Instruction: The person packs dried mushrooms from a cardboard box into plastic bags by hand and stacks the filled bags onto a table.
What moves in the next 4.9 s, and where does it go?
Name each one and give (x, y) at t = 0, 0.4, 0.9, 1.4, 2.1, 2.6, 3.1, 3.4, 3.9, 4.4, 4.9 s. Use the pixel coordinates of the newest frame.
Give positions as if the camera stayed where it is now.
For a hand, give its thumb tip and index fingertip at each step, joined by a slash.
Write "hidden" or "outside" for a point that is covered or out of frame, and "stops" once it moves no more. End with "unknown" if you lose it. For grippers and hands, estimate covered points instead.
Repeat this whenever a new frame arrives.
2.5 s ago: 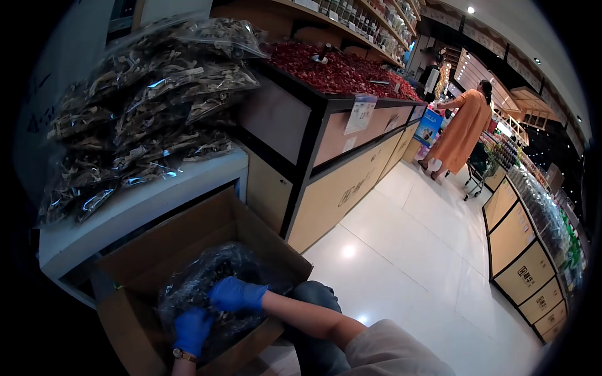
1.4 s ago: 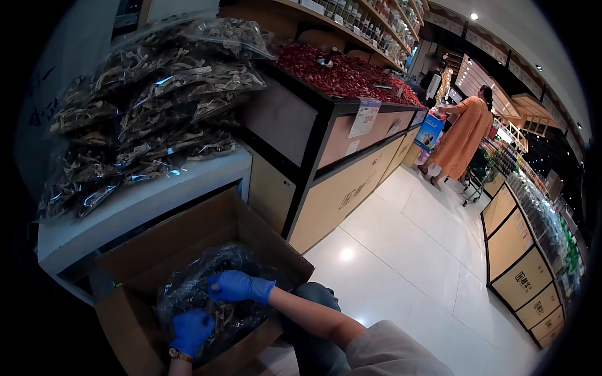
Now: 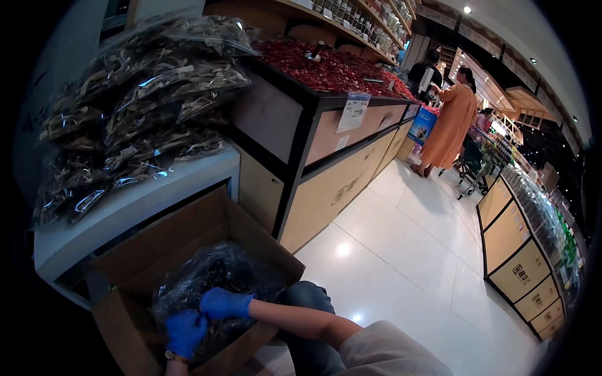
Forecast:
clear zip bag full of dried mushrooms: (212, 324) (210, 320) (210, 318) (212, 312) (205, 305) (191, 298) (189, 301) (189, 297) (157, 295) (181, 292) (224, 256)
left hand: (202, 318)/(200, 320) (202, 316)/(197, 315) (198, 315)/(193, 317) (198, 316)/(195, 318) (190, 314)/(184, 315) (182, 311)/(177, 309) (181, 316)/(179, 308) (177, 319)/(169, 311) (195, 327)/(183, 306) (162, 313)/(160, 293) (178, 329)/(190, 305)
right hand: (207, 315)/(208, 313) (208, 308)/(208, 305) (210, 304)/(208, 297) (205, 299)/(209, 294) (206, 287)/(204, 282) (201, 268)/(199, 264) (211, 252)/(212, 249) (222, 247)/(218, 242) (145, 247)/(158, 190) (235, 339)/(224, 301) (250, 306)/(245, 283)

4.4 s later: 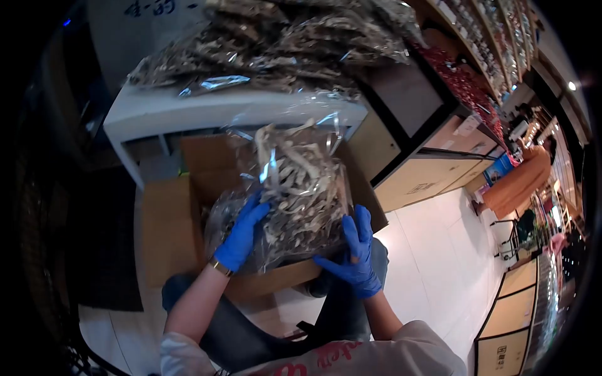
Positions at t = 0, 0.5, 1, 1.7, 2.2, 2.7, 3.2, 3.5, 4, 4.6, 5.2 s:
clear zip bag full of dried mushrooms: (296, 193) (347, 180) (419, 103) outside outside outside outside outside outside outside outside
left hand: (263, 206)/(261, 189) (287, 222)/(304, 207) (275, 206)/(288, 203) (279, 211)/(290, 211) (288, 221)/(296, 218) (289, 223)/(296, 220) (297, 228)/(301, 224) (298, 233)/(302, 230) stops
right hand: (319, 255)/(342, 213) (352, 229)/(348, 211) (455, 169)/(442, 144) outside/(406, 3) (381, 6)/outside outside (383, 17)/outside (395, 28)/outside (395, 14)/outside (396, 18)/(404, 5) (373, 89)/(367, 52)

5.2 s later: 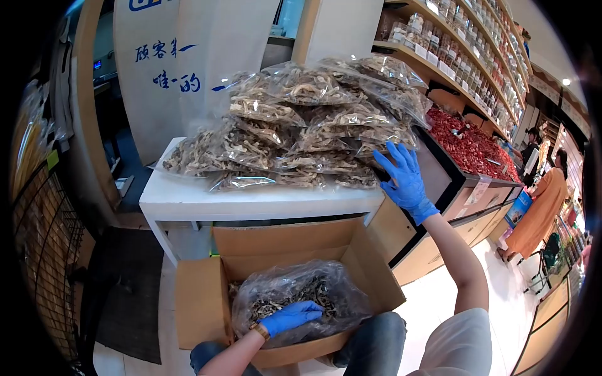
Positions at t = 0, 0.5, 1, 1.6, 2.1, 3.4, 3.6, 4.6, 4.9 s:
clear plastic zip bag: hidden hidden hidden hidden hidden (278, 323) (301, 300) (302, 265) (302, 303)
left hand: (321, 314)/(323, 311) (321, 319)/(322, 315) (320, 320)/(322, 316) (322, 319)/(323, 314) (263, 277)/(265, 269) (298, 304)/(295, 305) (311, 311)/(314, 309) (253, 275)/(259, 271) (291, 296)/(294, 294)
right hand: (385, 184)/(377, 152) (392, 128)/(379, 97) (390, 116)/(371, 89) (394, 135)/(390, 104) (336, 254)/(327, 246) (311, 314)/(302, 306) (304, 304)/(295, 304) (339, 277)/(359, 250) (299, 307)/(301, 287)

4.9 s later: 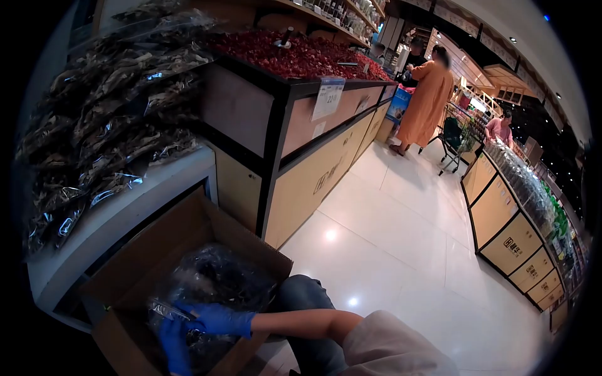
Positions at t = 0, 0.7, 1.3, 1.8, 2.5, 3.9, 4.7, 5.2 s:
clear plastic zip bag: (188, 318) (193, 328) (199, 334) (191, 330) (183, 336) (208, 348) (176, 317) (129, 321)
left hand: (173, 318)/(176, 313) (185, 319)/(189, 322) (187, 322)/(192, 331) (197, 326)/(203, 329) (187, 327)/(190, 334) (227, 348)/(219, 329) (174, 328)/(161, 307) (103, 310)/(95, 303)
right hand: (188, 325)/(176, 302) (189, 329)/(191, 326) (195, 329)/(197, 333) (202, 335)/(197, 335) (203, 337)/(201, 336) (209, 323)/(180, 305) (194, 289)/(190, 288) (219, 307)/(206, 293)

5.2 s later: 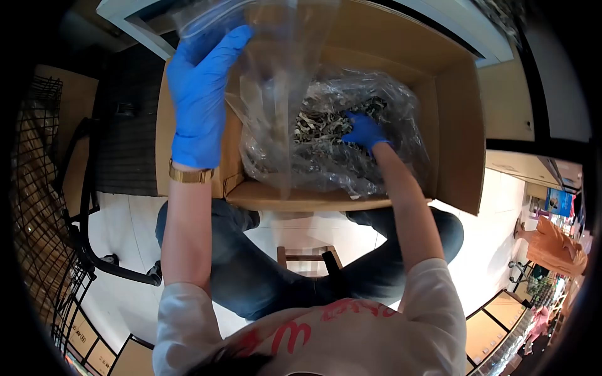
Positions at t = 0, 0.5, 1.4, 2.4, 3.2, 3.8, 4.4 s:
clear plastic zip bag: (273, 80) (277, 79) (276, 84) (323, 124) (352, 142) (348, 143) (298, 106)
small handful of dried mushrooms: hidden (326, 134) hidden (413, 119) (405, 125) (375, 127) (302, 110)
left hand: (239, 34)/(229, 17) (219, 46)/(217, 26) (240, 38)/(238, 19) (322, 86)/(313, 48) (358, 140)/(363, 96) (358, 141)/(361, 95) (277, 46)/(260, 21)
right hand: (344, 142)/(345, 117) (325, 145)/(310, 114) (317, 129)/(313, 116) (401, 124)/(406, 105) (403, 138)/(411, 95) (418, 124)/(421, 91) (353, 169)/(353, 164)

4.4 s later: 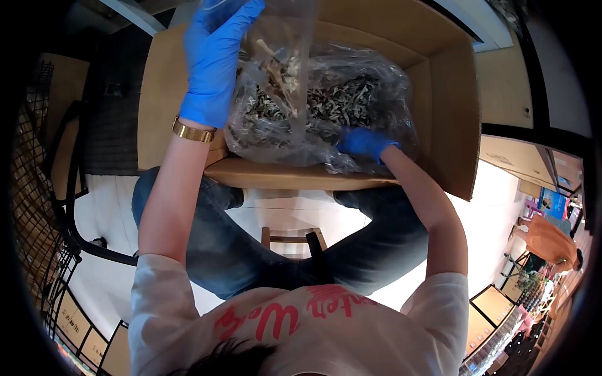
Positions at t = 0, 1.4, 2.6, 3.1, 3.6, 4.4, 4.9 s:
clear plastic zip bag: (275, 70) (287, 62) (318, 94) (324, 113) (326, 115) (329, 111) (328, 107)
large handful of dried mushrooms: hidden (357, 113) (428, 98) (395, 87) (374, 98) (369, 100) (360, 89)
left hand: (253, 10)/outside (287, 19)/outside (321, 76)/(324, 33) (342, 107)/(349, 61) (340, 110)/(350, 68) (340, 107)/(351, 66) (339, 102)/(346, 61)
right hand: (339, 146)/(340, 142) (335, 127)/(332, 111) (429, 102)/(443, 78) (393, 99)/(419, 66) (393, 107)/(393, 78) (407, 106)/(400, 80) (414, 97)/(406, 67)

